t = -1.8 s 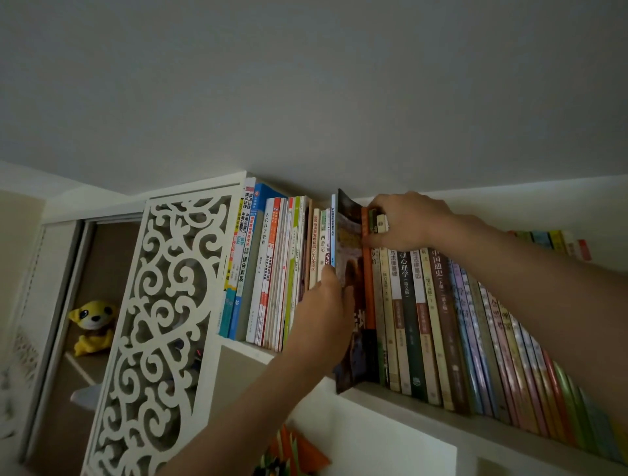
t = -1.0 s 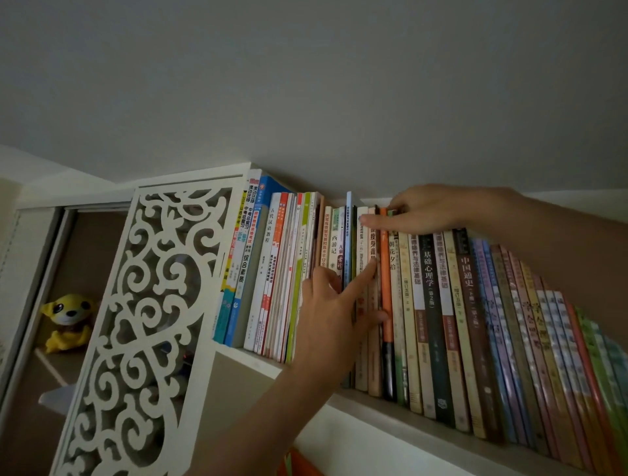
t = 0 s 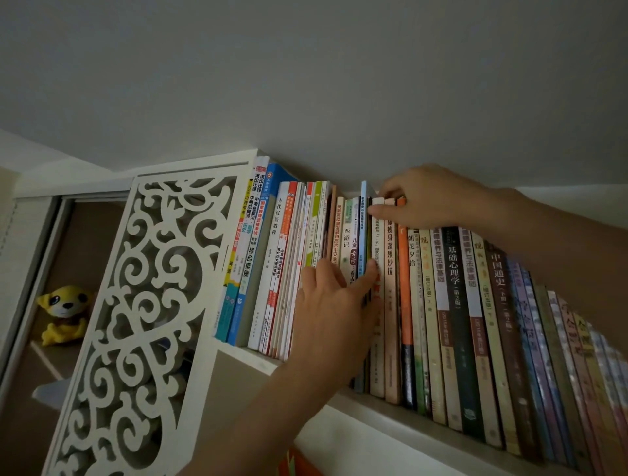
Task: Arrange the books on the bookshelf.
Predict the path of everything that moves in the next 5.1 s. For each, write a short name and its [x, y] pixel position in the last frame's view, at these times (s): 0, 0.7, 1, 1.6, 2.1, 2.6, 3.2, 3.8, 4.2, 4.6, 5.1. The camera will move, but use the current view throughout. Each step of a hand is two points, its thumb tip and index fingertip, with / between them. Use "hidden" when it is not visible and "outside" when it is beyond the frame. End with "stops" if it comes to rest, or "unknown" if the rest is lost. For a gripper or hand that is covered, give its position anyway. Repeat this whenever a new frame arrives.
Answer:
blue book with umbrella cover: [361, 280] [360, 280] [359, 280] [358, 279] [301, 289] [223, 285] [248, 287] [245, 295] [235, 284] [229, 269] [229, 258]
left hand: [380, 292]/[374, 250] [373, 288]/[366, 252] [364, 267]/[359, 251] [363, 278]/[354, 260] [259, 259]/[242, 234] [189, 264]/[170, 247] [214, 270]/[198, 251] [211, 272]/[196, 253] [201, 263]/[192, 238] [197, 239]/[197, 208] [213, 215]/[215, 188]
right hand: [365, 210]/[379, 206] [365, 220]/[371, 199] [366, 187]/[376, 204] [378, 183]/[375, 198] [370, 181]/[367, 185] [327, 213]/[325, 195] [329, 208]/[335, 189] [328, 203]/[335, 199] [324, 196]/[337, 198] [334, 190]/[334, 204] [327, 197]/[331, 200]

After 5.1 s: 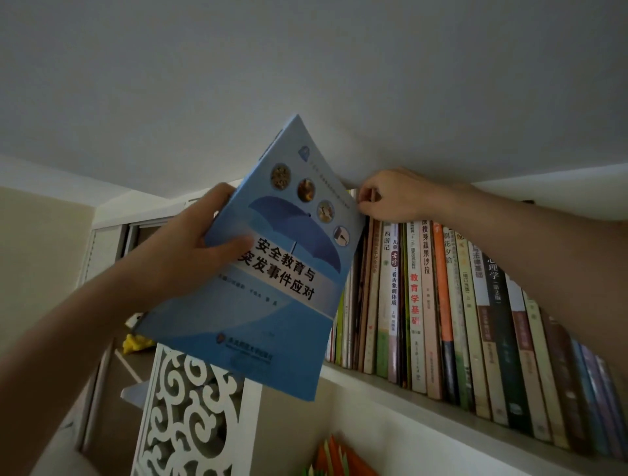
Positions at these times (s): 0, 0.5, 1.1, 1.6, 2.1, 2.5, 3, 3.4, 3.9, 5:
blue book with umbrella cover: [270, 270] [322, 263] [352, 278] [351, 276] [350, 282] stops
dark book with woodpecker cover: [362, 281] [362, 281] [362, 281] [362, 281] [362, 281] [362, 281] [359, 280] [355, 279] [342, 279] [315, 298]
left hand: [254, 233]/[253, 210] [314, 232]/[311, 209] [347, 284]/[347, 249] [356, 288]/[347, 244] [364, 272]/[362, 237] [369, 218]/[363, 188] [363, 225]/[352, 189] [354, 224]/[354, 222] [336, 259]/[332, 247] [288, 269]/[283, 252]
right hand: [355, 204]/[359, 207] [351, 208]/[363, 171] [357, 205]/[363, 197] [359, 211]/[364, 203] [360, 208]/[367, 199] [363, 210]/[367, 199] [366, 198]/[368, 197] [360, 201]/[364, 192] [359, 227]/[368, 197] [387, 238]/[395, 208]

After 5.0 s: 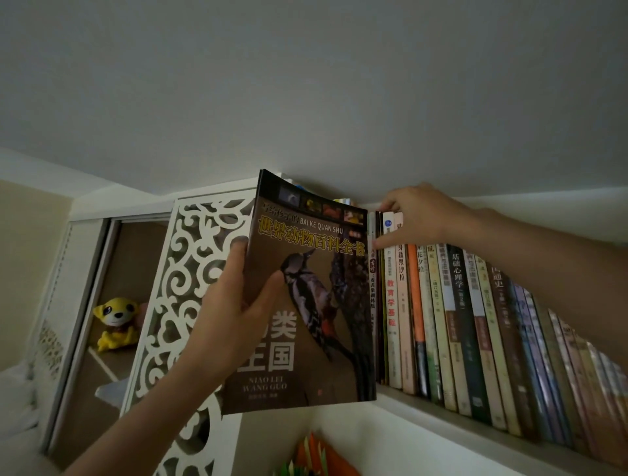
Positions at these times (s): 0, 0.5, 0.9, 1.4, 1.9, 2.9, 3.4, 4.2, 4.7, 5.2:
dark book with woodpecker cover: [306, 299] [311, 301] [314, 293] [294, 280] [306, 299] [383, 292] [381, 298] stops
left hand: [283, 272]/[278, 255] [289, 272]/[287, 254] [300, 255]/[299, 235] [293, 240]/[301, 220] [307, 286]/[305, 233] [380, 270]/[376, 251] [393, 299]/[373, 252] [384, 329]/[369, 267] [360, 340]/[343, 270] [353, 342]/[339, 272]
right hand: [372, 246]/[380, 218] [379, 245]/[385, 213] [388, 235]/[379, 216] [377, 229]/[383, 218] [375, 237]/[385, 218] [380, 242]/[375, 203] [368, 238]/[383, 232] [367, 234]/[369, 223] [355, 255]/[362, 235] [346, 233]/[358, 189]

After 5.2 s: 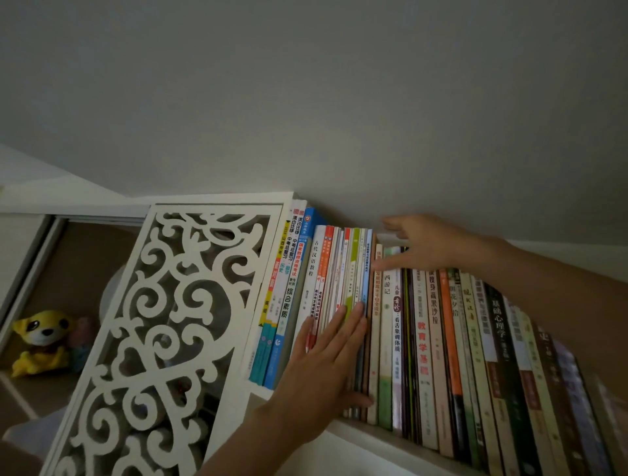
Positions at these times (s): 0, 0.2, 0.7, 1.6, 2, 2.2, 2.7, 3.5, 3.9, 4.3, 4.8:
white book with seated girl cover: [335, 285] [335, 285] [335, 285] [335, 285] [335, 285] [331, 313] [326, 302] [293, 309] [322, 344] [302, 327] [339, 311]
left hand: [380, 391]/[367, 309] [376, 390]/[364, 316] [344, 333]/[343, 288] [355, 255]/[348, 230] [351, 247]/[350, 225] [346, 234]/[346, 211] [333, 271]/[331, 269] [277, 300]/[265, 269] [291, 317]/[285, 285] [281, 295]/[273, 258] [340, 277]/[331, 237]
right hand: [372, 267]/[380, 220] [349, 258]/[348, 246] [340, 261]/[337, 240] [345, 262]/[346, 240] [350, 262]/[353, 239] [349, 263]/[351, 244] [376, 272]/[384, 258] [372, 269]/[373, 248] [378, 270]/[373, 245] [374, 244]/[377, 249] [381, 262]/[375, 242]

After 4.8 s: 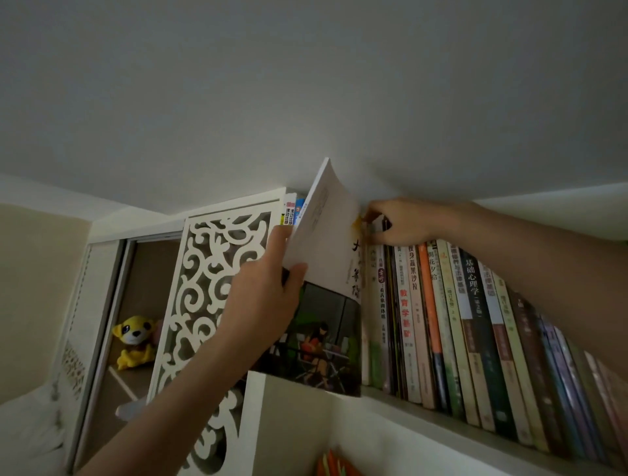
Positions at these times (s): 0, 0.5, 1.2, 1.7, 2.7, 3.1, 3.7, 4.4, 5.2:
white book with seated girl cover: [314, 287] [310, 287] [335, 276] [343, 297] [355, 291] [357, 297] stops
left hand: [304, 257]/[294, 224] [302, 283]/[291, 222] [333, 271]/[320, 221] [349, 315]/[340, 296] [363, 305]/[343, 265] [359, 315]/[353, 272] [351, 332]/[344, 284] [330, 340]/[315, 281] [283, 330]/[274, 290]
right hand: [363, 239]/[360, 221] [347, 254]/[361, 222] [362, 251]/[362, 224] [357, 265]/[373, 237] [347, 259]/[373, 250] [350, 241]/[364, 229] [346, 233]/[343, 218] [322, 245]/[335, 226] [300, 263]/[305, 198]

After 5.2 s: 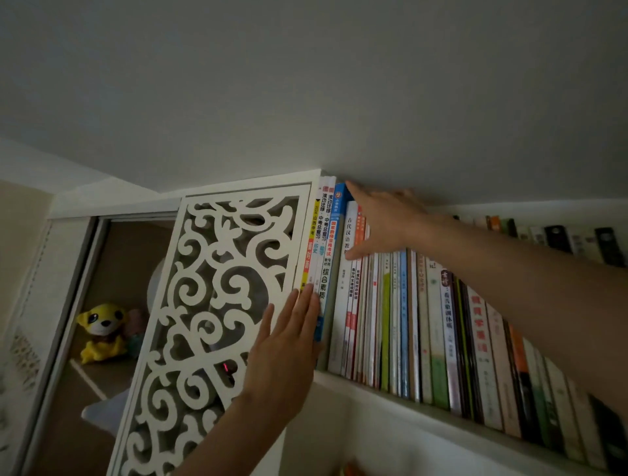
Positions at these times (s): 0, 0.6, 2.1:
left hand: [318, 335]/[312, 287] [462, 365]/[427, 307] outside
right hand: [342, 257]/[348, 183] [462, 271]/[473, 226] outside

